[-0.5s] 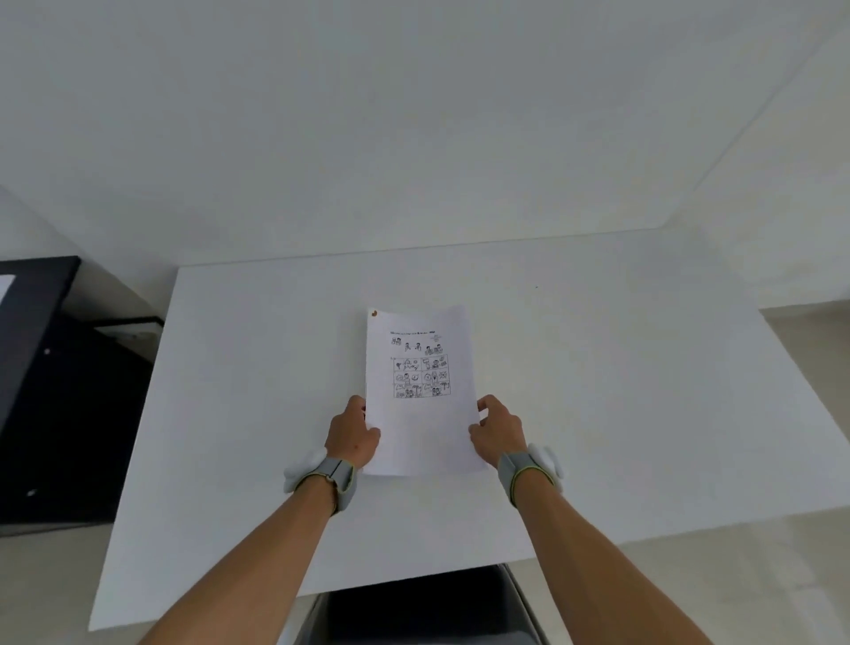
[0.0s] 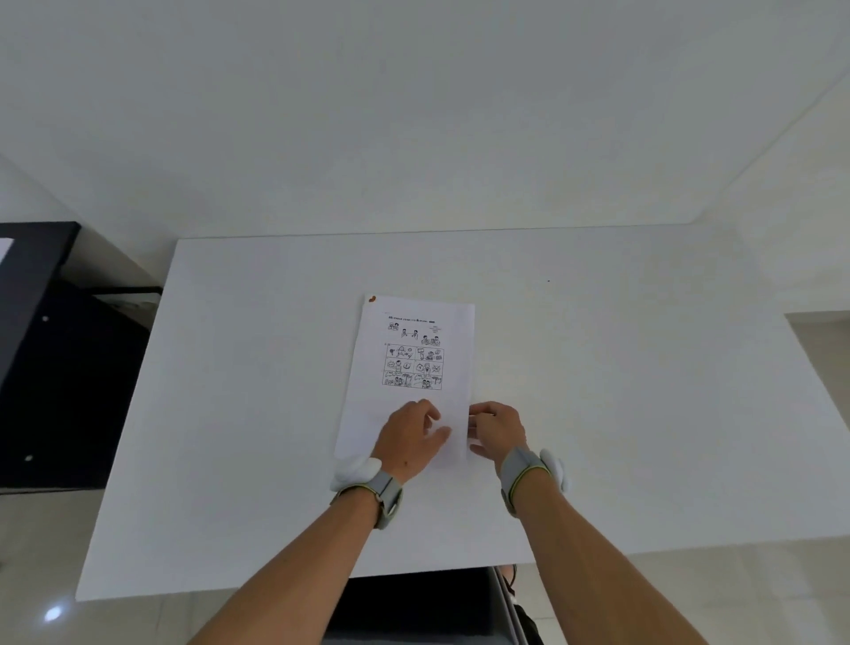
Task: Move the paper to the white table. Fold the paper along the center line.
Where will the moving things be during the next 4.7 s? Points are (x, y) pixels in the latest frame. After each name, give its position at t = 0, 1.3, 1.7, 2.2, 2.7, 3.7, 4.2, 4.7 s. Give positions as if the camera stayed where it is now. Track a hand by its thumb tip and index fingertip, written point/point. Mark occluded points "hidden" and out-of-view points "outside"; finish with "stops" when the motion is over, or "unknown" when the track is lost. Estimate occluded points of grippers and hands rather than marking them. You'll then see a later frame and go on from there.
clipped stack of printed paper: (408, 379) (403, 381) (400, 381) (400, 383) (405, 382) (559, 351) (654, 325) (682, 308)
left hand: (450, 428)/(438, 422) (462, 428)/(444, 426) (460, 426)/(443, 425) (441, 425)/(437, 428) (444, 431)/(428, 425) (555, 417)/(494, 368) (646, 399)/(588, 331) (663, 376)/(622, 326)
right hand: (482, 428)/(464, 417) (453, 420)/(453, 413) (453, 417)/(448, 415) (460, 413)/(457, 416) (444, 406)/(459, 411) (622, 399)/(608, 385) (684, 380)/(707, 349) (737, 374)/(742, 344)

